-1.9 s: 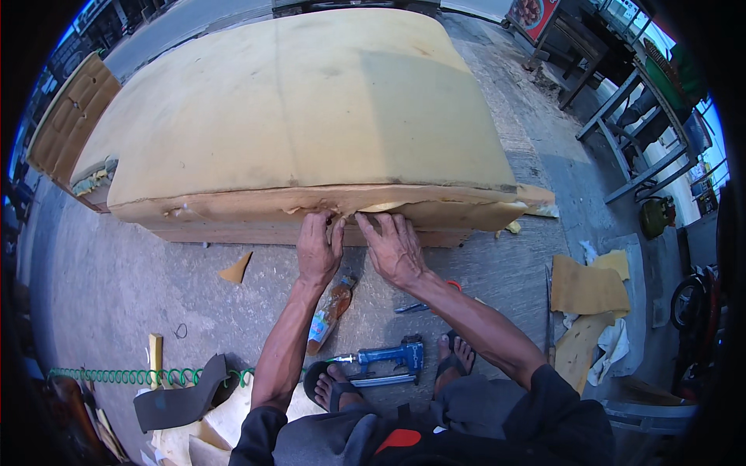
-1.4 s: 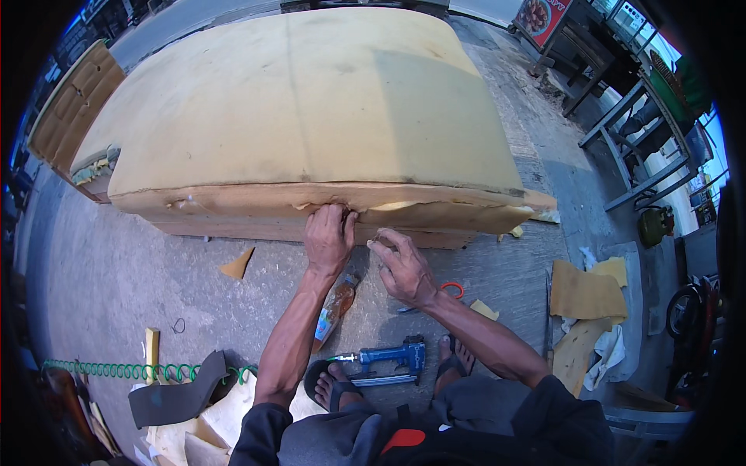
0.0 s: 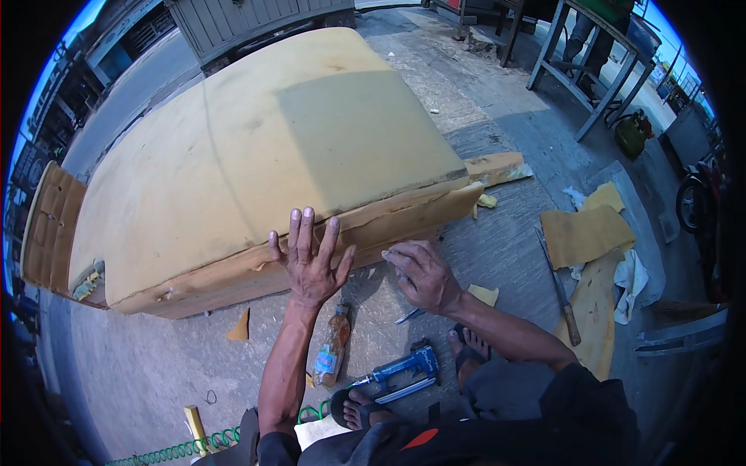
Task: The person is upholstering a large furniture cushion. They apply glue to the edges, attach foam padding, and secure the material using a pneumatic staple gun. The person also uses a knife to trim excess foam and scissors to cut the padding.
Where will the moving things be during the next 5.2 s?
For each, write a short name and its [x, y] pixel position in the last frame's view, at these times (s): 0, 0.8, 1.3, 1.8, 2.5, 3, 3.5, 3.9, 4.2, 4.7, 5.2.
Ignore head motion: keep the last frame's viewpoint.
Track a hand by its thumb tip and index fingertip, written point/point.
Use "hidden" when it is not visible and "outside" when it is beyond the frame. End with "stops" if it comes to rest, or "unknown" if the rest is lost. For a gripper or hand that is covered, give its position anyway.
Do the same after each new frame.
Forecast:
plastic bottle of amber glue: [333, 345] [333, 345] [333, 345] [346, 351] [357, 327] [372, 322] [351, 339] stops
left hand: [354, 246]/[339, 217] [393, 211]/[393, 186] [371, 293]/[370, 262] [347, 290]/[340, 286] [361, 334]/[341, 327] [375, 332]/[356, 323] [404, 261]/[397, 275] [396, 216]/[400, 235] [395, 220]/[394, 241] [395, 220]/[398, 238] [405, 232]/[393, 234]
right hand: [405, 274]/[392, 253] [431, 278]/[423, 254] [428, 288]/[421, 264] [408, 324]/[398, 310] [391, 323]/[383, 307] [393, 320]/[380, 297] [449, 246]/[434, 209] [421, 244]/[411, 212] [401, 239]/[411, 204] [415, 245]/[410, 205] [431, 240]/[425, 202]

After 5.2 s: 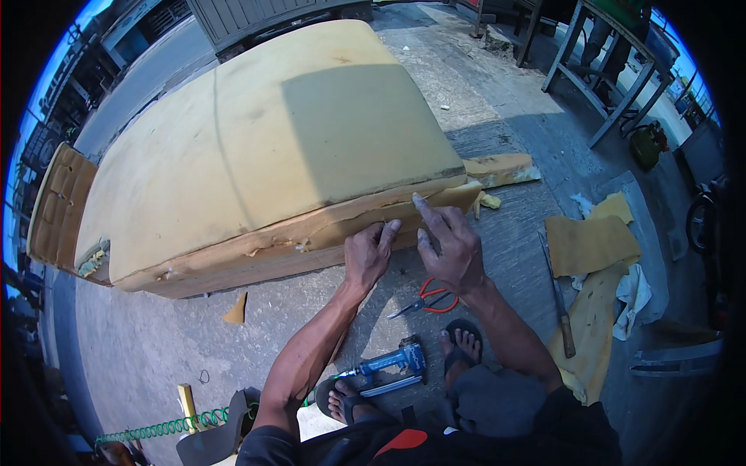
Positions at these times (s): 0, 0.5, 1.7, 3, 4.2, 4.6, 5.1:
plastic bottle of amber glue: [344, 329] [344, 329] [344, 329] [347, 322] hidden [399, 298] [399, 298]
long yellow foam edge strip: [417, 214] [405, 214] [439, 205] [413, 211] stops
left hand: [402, 227]/[392, 228] [389, 208]/[387, 192] [445, 182]/[446, 163] [345, 312]/[328, 298] [437, 245]/[438, 217] [448, 220]/[450, 208] [443, 224]/[449, 213]
right hand: [425, 236]/[420, 198] [412, 206]/[415, 165] [453, 198]/[484, 177] [390, 289]/[390, 275] [483, 218]/[481, 195] [465, 198]/[455, 177] [462, 202]/[454, 189]

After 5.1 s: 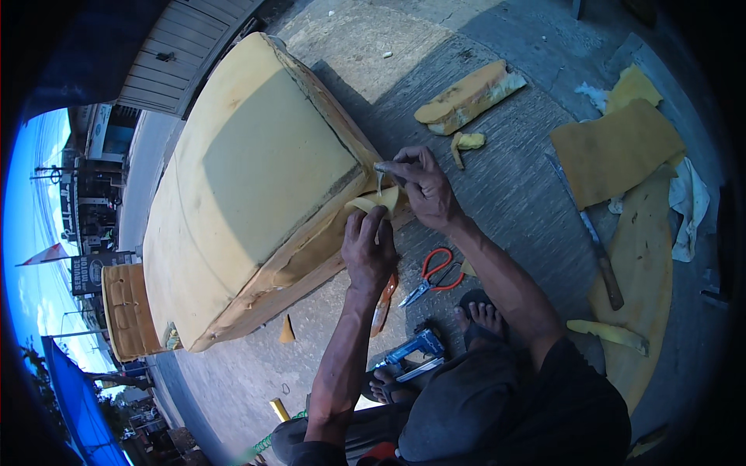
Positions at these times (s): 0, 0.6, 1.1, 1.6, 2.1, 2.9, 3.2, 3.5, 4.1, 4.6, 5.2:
long yellow foam edge strip: [350, 219] [351, 217] [347, 219] [344, 219] [351, 206] [357, 210] [336, 238] [371, 192] [355, 212] [352, 228] [339, 235]
left hand: [383, 221]/[381, 209] [384, 219]/[381, 208] [386, 213]/[378, 207] [380, 202]/[370, 192] [368, 184]/[347, 171] [358, 168]/[346, 173] [361, 166]/[351, 169] [361, 186]/[333, 169] [348, 208]/[316, 176] [336, 232]/[307, 199] [314, 241]/[292, 217]
right hand: [401, 181]/[377, 178] [411, 184]/[390, 169] [422, 200]/[399, 195] [403, 200]/[396, 172] [383, 176]/[380, 167] [405, 155]/[396, 142] [386, 154]/[374, 140] [387, 158]/[394, 134] [359, 151]/[357, 131] [340, 175]/[330, 154] [326, 230]/[309, 217]

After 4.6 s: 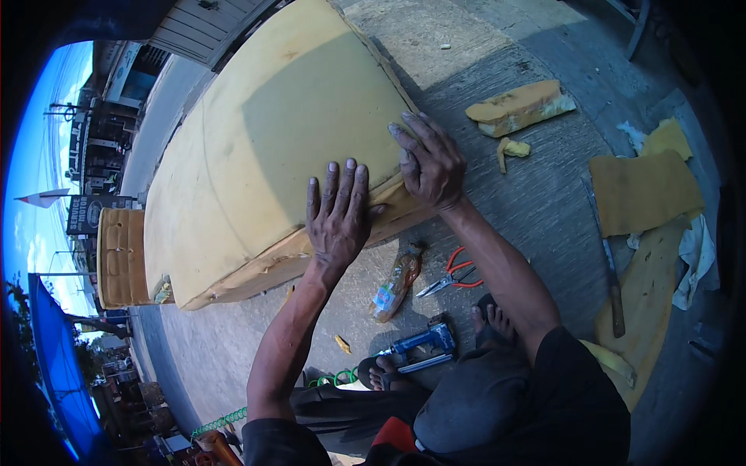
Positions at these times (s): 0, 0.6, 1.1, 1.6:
long yellow foam edge strip: [394, 207] [377, 211] [382, 205] [366, 214]
left hand: [379, 208]/[360, 167] [354, 212]/[339, 182] [344, 227]/[322, 199] [264, 242]/[248, 223]
right hand: [403, 150]/[396, 126] [371, 204]/[357, 186] [402, 173]/[391, 143] [407, 152]/[394, 123]

